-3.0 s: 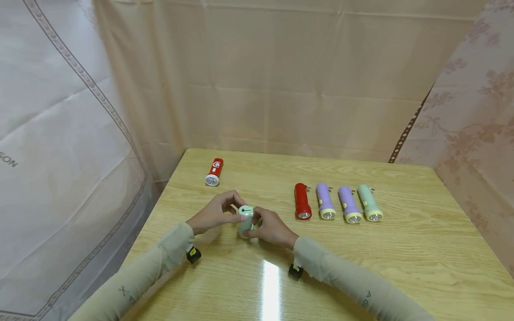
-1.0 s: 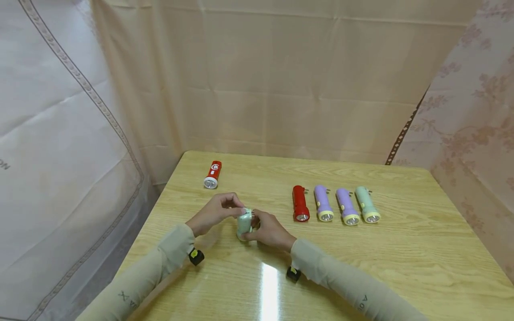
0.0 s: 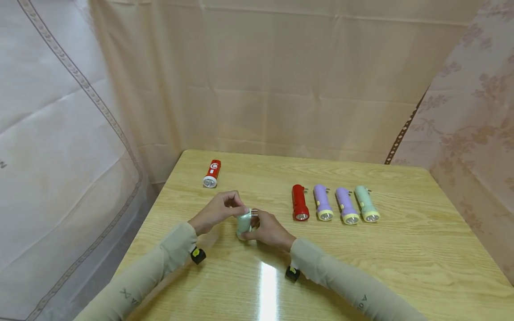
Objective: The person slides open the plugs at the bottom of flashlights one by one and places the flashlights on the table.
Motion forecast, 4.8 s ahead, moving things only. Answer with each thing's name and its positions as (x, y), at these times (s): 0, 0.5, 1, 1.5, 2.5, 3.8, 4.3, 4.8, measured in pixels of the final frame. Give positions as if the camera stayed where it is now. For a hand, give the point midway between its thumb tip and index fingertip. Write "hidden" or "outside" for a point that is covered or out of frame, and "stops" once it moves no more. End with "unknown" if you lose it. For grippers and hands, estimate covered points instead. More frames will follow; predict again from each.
mint green flashlight: (243, 223) (242, 223) (242, 222) (241, 223) (249, 215) (266, 203) (269, 200) (271, 200)
left hand: (246, 210) (243, 215) (243, 208) (242, 204) (249, 195) (267, 185) (271, 184) (273, 184)
right hand: (242, 228) (242, 228) (242, 231) (242, 236) (250, 226) (270, 215) (273, 212) (274, 208)

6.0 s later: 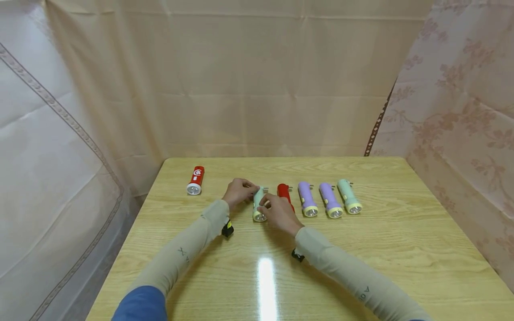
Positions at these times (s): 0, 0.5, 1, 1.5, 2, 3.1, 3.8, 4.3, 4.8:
left hand: (259, 189) (255, 190) (251, 193) (248, 203) (249, 217) (231, 203) (203, 183) (187, 173) (184, 170)
right hand: (259, 207) (260, 207) (261, 202) (264, 209) (264, 226) (247, 224) (227, 216) (214, 209) (207, 199)

